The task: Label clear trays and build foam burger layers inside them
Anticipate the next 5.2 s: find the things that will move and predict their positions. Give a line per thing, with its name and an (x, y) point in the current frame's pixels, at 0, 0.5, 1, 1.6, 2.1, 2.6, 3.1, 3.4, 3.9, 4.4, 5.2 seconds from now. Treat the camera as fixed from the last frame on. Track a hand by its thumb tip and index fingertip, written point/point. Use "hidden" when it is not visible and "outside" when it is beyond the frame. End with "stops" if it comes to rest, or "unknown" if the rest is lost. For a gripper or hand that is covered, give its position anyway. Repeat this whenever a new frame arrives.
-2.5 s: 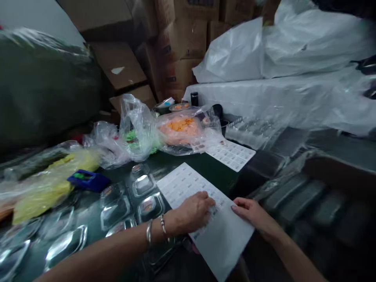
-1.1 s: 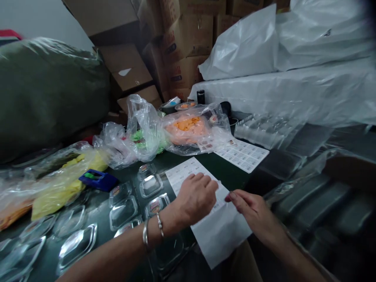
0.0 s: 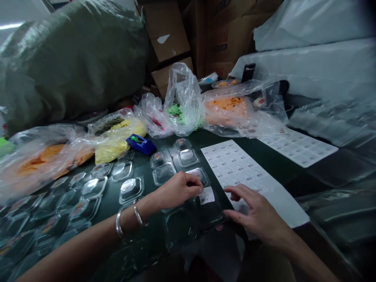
small barcode sticker: (206, 196) (206, 204) (204, 203) (205, 198) (207, 193) stops
small barcode sticker: hidden hidden hidden hidden hidden hidden hidden (261, 178) (240, 173) (214, 167) (183, 150)
left hand: (200, 191)/(202, 196) (196, 199)/(204, 204) (197, 196)/(203, 204) (203, 200)/(206, 205) (262, 190)/(260, 190) (259, 184)/(258, 190) (264, 190)/(262, 194) (251, 178)/(251, 181) (263, 188)/(256, 186) (210, 164)/(213, 168) (181, 150)/(182, 153)
right hand: (226, 208)/(222, 194) (217, 215)/(211, 187) (215, 220)/(207, 207) (223, 223)/(216, 215) (275, 195)/(265, 197) (274, 191)/(266, 197) (274, 197)/(265, 202) (276, 197)/(269, 205) (262, 173)/(265, 191) (220, 169)/(230, 182) (200, 162)/(201, 167)

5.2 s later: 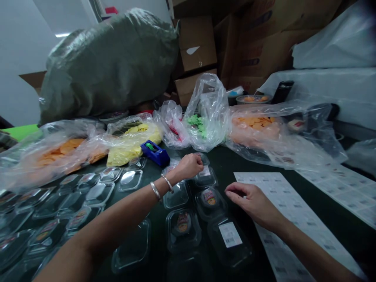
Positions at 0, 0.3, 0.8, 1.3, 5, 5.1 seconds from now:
left hand: (200, 168)/(201, 173) (200, 169)/(201, 173) (201, 170)/(202, 162) (273, 240)/(281, 248) (178, 276)/outside (177, 277)/outside
right hand: (225, 192)/(225, 197) (228, 193)/(226, 199) (208, 179)/(207, 182) outside outside outside

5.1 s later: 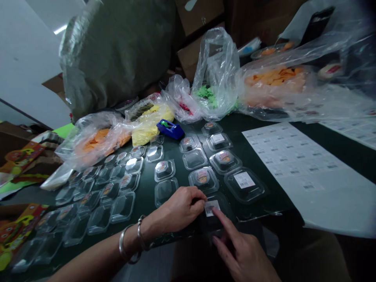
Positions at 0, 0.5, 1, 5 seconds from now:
white barcode label sheet: (311, 174) (311, 174) (317, 169) (308, 170)
small barcode sticker: (211, 208) (211, 203) (205, 204) (205, 204)
left hand: (201, 203)/(209, 210) (204, 206)/(213, 204) (317, 183)/(322, 186) (197, 148)/(194, 151)
right hand: (220, 237)/(212, 210) (216, 239)/(209, 211) (347, 207)/(326, 196) unknown

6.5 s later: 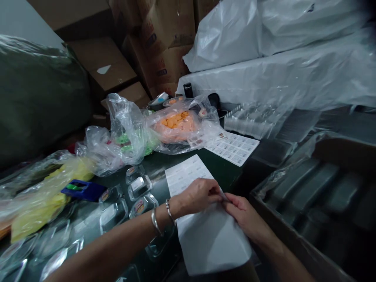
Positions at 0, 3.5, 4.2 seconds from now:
white barcode label sheet: (204, 213) (198, 203) (208, 215)
left hand: (218, 195)/(217, 194) outside (213, 207)/(211, 203)
right hand: (220, 202)/(212, 202) outside (220, 213)/(214, 213)

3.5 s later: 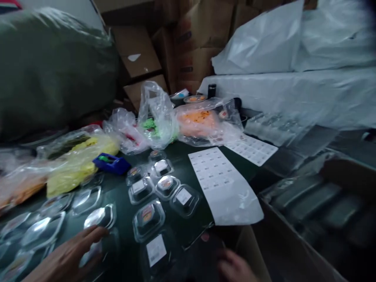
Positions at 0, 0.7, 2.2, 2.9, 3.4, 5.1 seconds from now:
white barcode label sheet: (223, 185) (235, 195) (167, 189) stops
small barcode sticker: hidden hidden (114, 228) (85, 211) (83, 208) (87, 208)
left hand: (99, 245)/(110, 231) (236, 191)/(233, 187) (96, 233)/(104, 233) (46, 220)/(58, 219) (67, 211)/(74, 211) outside
right hand: (213, 259)/(206, 256) (246, 194)/(238, 195) (117, 236)/(123, 230) (95, 215)/(81, 202) (95, 216)/(87, 191) unknown

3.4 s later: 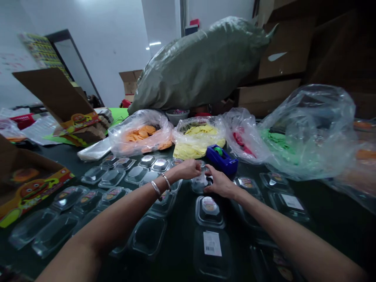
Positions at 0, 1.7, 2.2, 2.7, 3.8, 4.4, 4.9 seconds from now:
white barcode label sheet: outside outside outside (237, 280) outside (187, 273) outside
small barcode sticker: hidden hidden hidden hidden outside (214, 275) (180, 271)

